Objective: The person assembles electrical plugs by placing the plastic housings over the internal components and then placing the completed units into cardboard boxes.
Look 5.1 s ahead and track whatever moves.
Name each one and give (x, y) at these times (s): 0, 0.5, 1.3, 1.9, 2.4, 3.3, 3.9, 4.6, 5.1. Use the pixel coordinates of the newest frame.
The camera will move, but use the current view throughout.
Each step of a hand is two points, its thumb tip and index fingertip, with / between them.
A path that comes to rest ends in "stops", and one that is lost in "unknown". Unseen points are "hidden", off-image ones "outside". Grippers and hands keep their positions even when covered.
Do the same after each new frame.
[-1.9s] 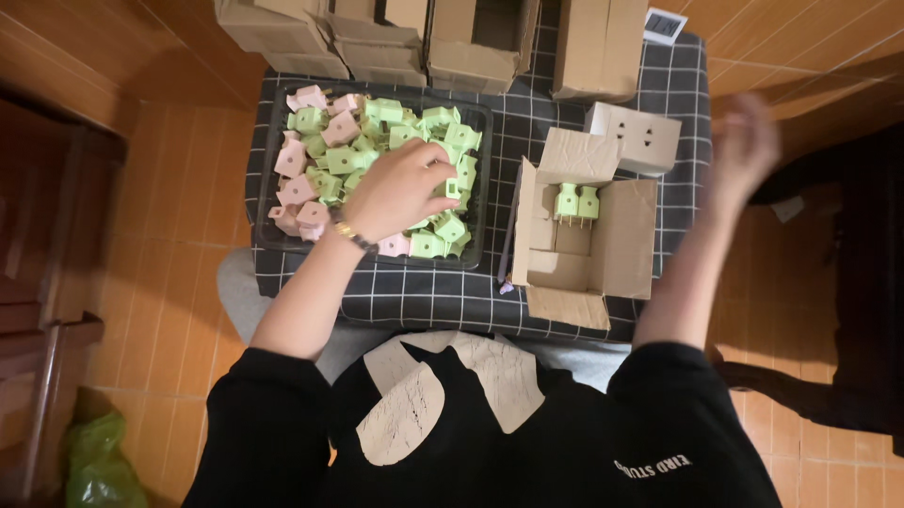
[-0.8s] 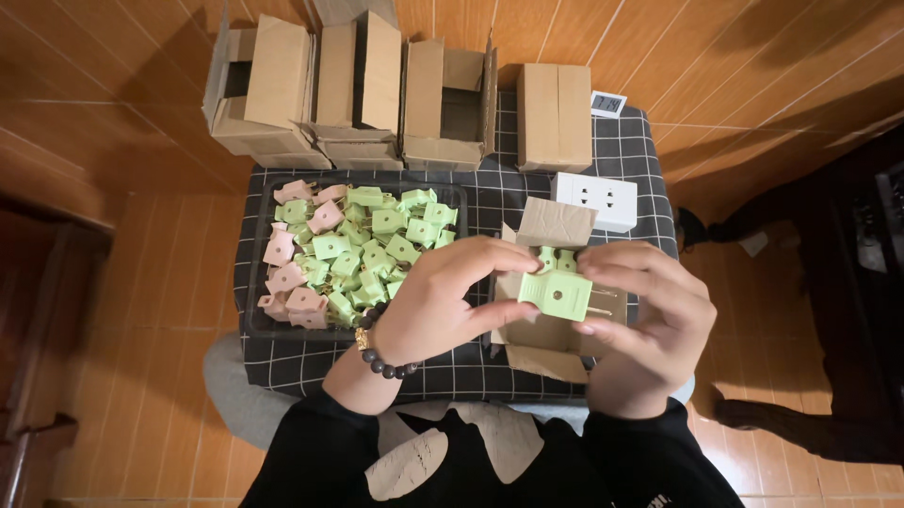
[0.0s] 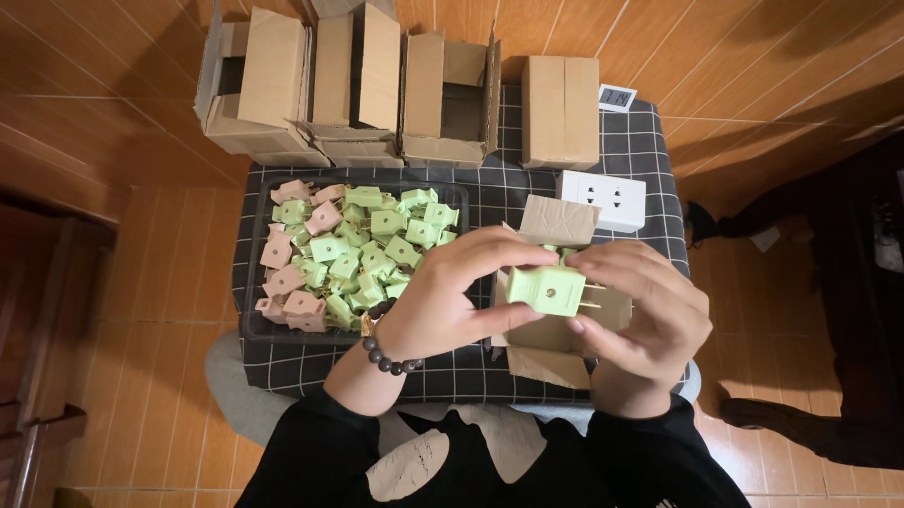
light green electrical plug: (548, 291) (555, 289) (550, 274) (551, 280) (560, 279) (558, 278) (540, 270) (533, 288) (544, 284)
left hand: (540, 312)/(553, 263) (548, 310)/(562, 260) (533, 301)/(528, 234) (533, 295)/(541, 249) (543, 296)/(547, 241) (540, 297)/(551, 260) (540, 283)/(546, 244) (550, 321)/(537, 257) (536, 298)/(554, 248)
right hand: (564, 312)/(580, 278) (566, 315)/(588, 261) (589, 285)/(579, 254) (575, 301)/(580, 268) (577, 308)/(594, 270) (582, 271)/(583, 240) (554, 292)/(572, 233) (545, 330)/(561, 262) (547, 307)/(566, 272)

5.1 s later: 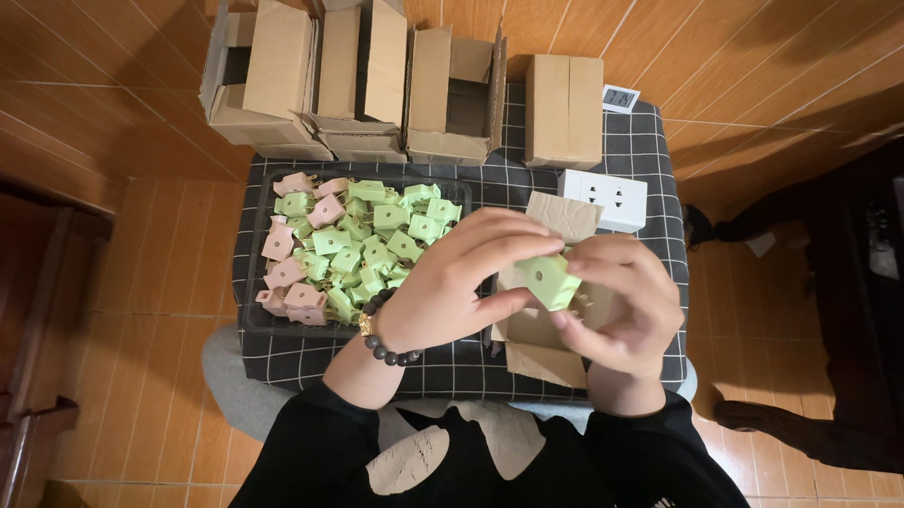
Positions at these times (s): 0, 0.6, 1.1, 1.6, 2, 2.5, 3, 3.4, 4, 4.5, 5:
light green electrical plug: (548, 279) (548, 284) (543, 287) (544, 293) (544, 286) (549, 292) (552, 306) (540, 269) (531, 287) (532, 285) (538, 280)
left hand: (539, 294)/(560, 243) (546, 316)/(547, 255) (550, 297)/(555, 263) (553, 322)/(540, 263) (543, 301)/(555, 260) (545, 329)/(542, 259) (556, 316)/(563, 273) (544, 286)/(552, 238) (551, 329)/(541, 258) (553, 307)/(549, 252) (560, 299)/(551, 249)
right hand: (549, 303)/(570, 268) (560, 302)/(574, 257) (563, 309)/(575, 260) (554, 323)/(571, 283) (556, 305)/(573, 288) (561, 308)/(583, 278) (539, 293)/(550, 263) (549, 297)/(566, 243) (554, 309)/(557, 263) (548, 291)/(551, 251) (564, 302)/(566, 250)

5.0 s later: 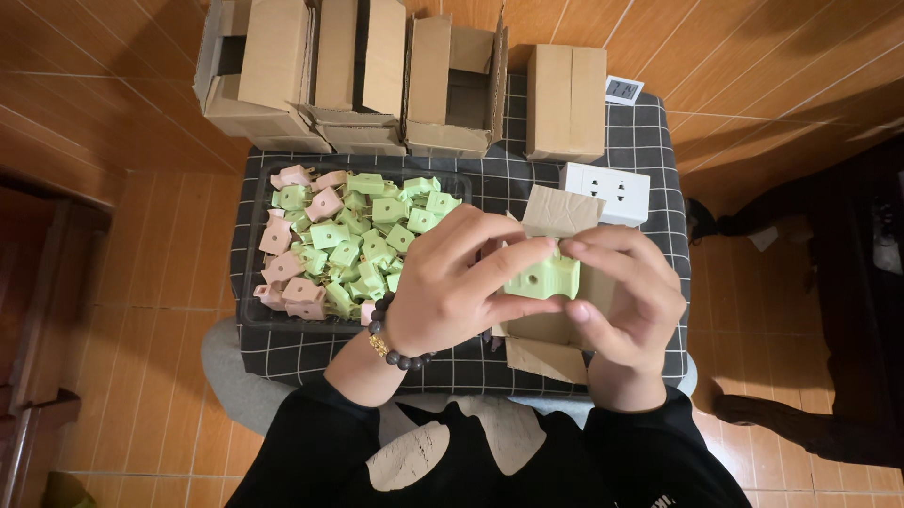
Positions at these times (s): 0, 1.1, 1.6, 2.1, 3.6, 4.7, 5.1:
light green electrical plug: (541, 277) (535, 309) (591, 151) hidden hidden (653, 151) (553, 232)
left hand: (563, 296)/(554, 245) (556, 337)/(569, 286) (628, 165)/(620, 131) (612, 164)/(599, 158) (628, 163)/(624, 179) (662, 177)/(671, 153) (564, 245)/(570, 232)
right hand: (566, 299)/(569, 246) (556, 305)/(547, 280) (671, 159)/(672, 148) (652, 165)/(640, 157) (645, 171)/(638, 159) stops

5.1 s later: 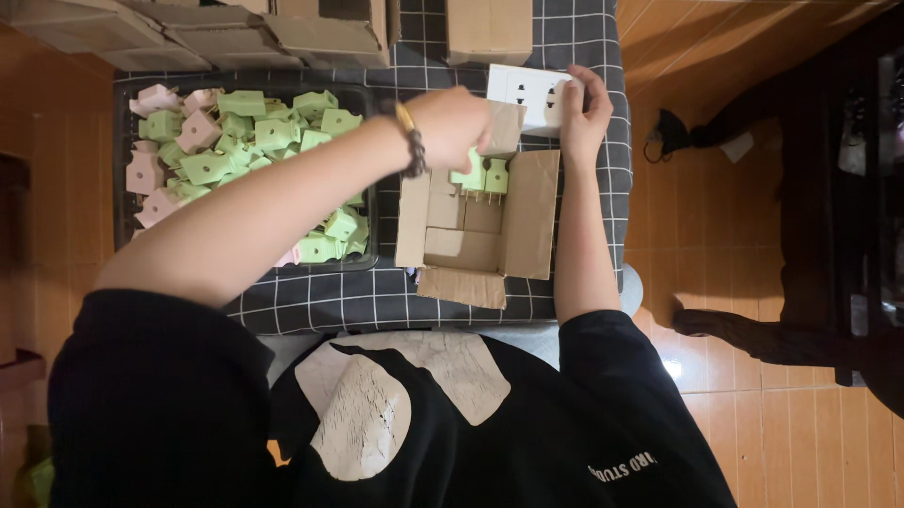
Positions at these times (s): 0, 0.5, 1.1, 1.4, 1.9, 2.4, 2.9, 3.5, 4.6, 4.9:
light green electrical plug: (468, 159) hidden hidden hidden (458, 181) (458, 181) (458, 181) (458, 181) (458, 181) hidden
light green electrical plug: (275, 134) (275, 134) (275, 134) (275, 134) (286, 153) (304, 184) (340, 245) (377, 235) (379, 227) (372, 233)
left hand: (471, 174)/(480, 158) (457, 158)/(455, 169) (455, 173)/(454, 178) (460, 179)/(457, 184) (338, 131)/(326, 128) (291, 152)/(294, 142) (301, 277)/(270, 249) (315, 253)/(299, 214) (309, 264)/(305, 198) (336, 275)/(323, 204)
right hand: (572, 84)/(568, 69) (575, 86)/(571, 71) (577, 88)/(571, 73) (579, 92)/(573, 76) (580, 94)/(574, 80) (616, 91)/(626, 71) (376, 282)/(388, 206) (391, 268)/(397, 204) (389, 259)/(407, 196) (372, 260)/(386, 193)

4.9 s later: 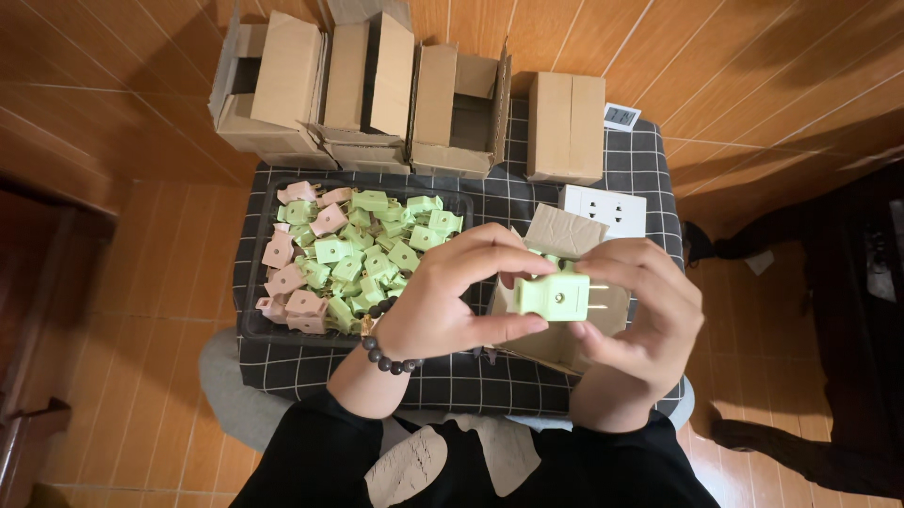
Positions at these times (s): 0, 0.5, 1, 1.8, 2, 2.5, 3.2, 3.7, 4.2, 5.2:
light green electrical plug: (555, 298) (574, 303) (549, 280) (551, 283) (554, 291) (555, 293) (558, 318) (562, 288) (552, 284) (559, 293)
left hand: (541, 327)/(547, 272) (566, 318)/(583, 270) (530, 294)/(535, 248) (532, 298)/(537, 258) (523, 294)/(542, 276) (526, 285)/(559, 266) (558, 324)/(567, 287) (542, 320)/(547, 264) (521, 279)/(530, 266) (549, 316)/(542, 277)
right hand: (569, 318)/(579, 269) (558, 318)/(556, 274) (565, 292)/(572, 255) (582, 309)/(570, 294) (582, 309)/(574, 284) (557, 331)/(585, 289) (564, 300)/(546, 264) (588, 307)/(587, 281) (583, 298)/(586, 284) (575, 292)/(567, 269)

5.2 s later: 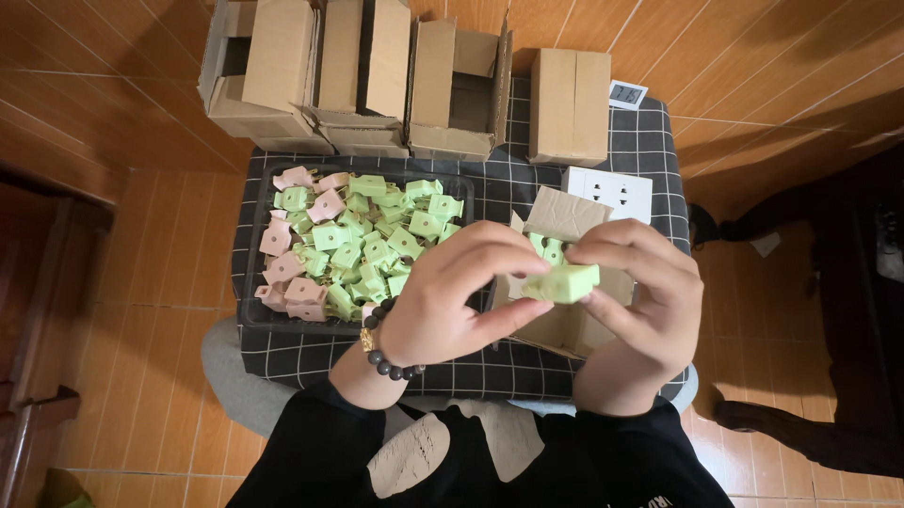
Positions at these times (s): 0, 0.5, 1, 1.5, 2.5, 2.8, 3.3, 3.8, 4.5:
light green electrical plug: (562, 284) (565, 281) (558, 297) (547, 295) (548, 287) (546, 295) (556, 299) (548, 293) (548, 288)
left hand: (551, 307)/(544, 267) (552, 309)/(548, 257) (564, 311)/(567, 273) (549, 311)/(552, 264) (554, 317)/(550, 263) (557, 315)/(555, 266) (557, 312)/(564, 270) (557, 328)/(546, 263) (554, 326)/(546, 261)
right hand: (578, 282)/(570, 259) (598, 278)/(572, 258) (554, 318)/(576, 272) (563, 327)/(582, 269) (560, 325)/(580, 264) (557, 308)/(566, 260) (566, 308)/(565, 258) stops

